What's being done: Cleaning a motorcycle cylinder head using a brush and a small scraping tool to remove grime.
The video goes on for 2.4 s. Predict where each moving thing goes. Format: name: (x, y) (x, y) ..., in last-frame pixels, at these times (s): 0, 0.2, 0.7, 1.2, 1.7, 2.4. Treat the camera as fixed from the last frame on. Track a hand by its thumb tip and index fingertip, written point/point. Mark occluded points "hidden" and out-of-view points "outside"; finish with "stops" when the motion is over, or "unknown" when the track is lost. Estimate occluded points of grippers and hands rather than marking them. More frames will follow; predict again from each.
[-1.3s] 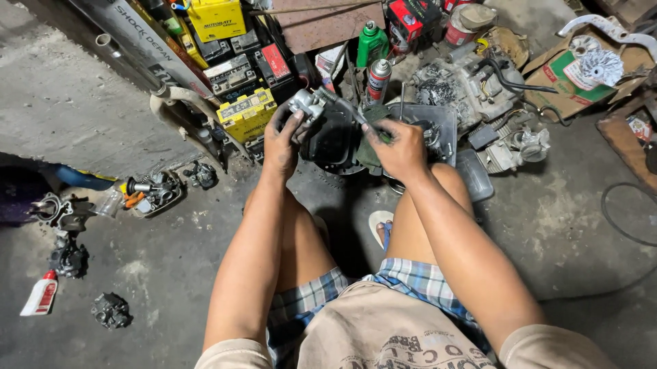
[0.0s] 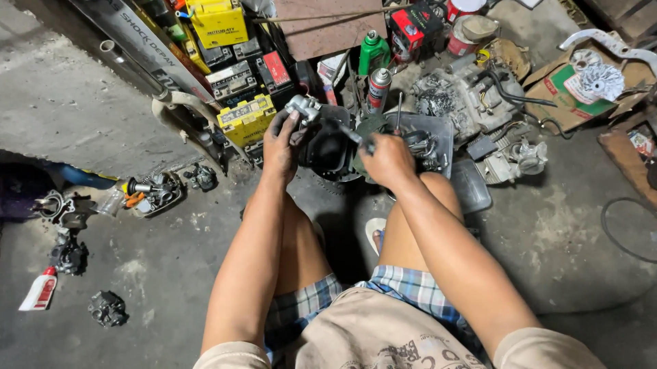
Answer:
green-handled cleaning brush: (353, 136) (353, 165) (362, 125) (353, 127) (360, 116) (359, 116)
left hand: (298, 110)/(299, 110) (298, 110)/(299, 106) (300, 112)/(301, 107) (288, 106)/(310, 115) (296, 103)/(316, 116) (284, 106)/(304, 113)
right hand: (364, 150)/(367, 147) (361, 173)/(366, 168) (368, 141)/(368, 140) (362, 139)/(361, 137) (369, 131)/(368, 129) (364, 134)/(368, 125)

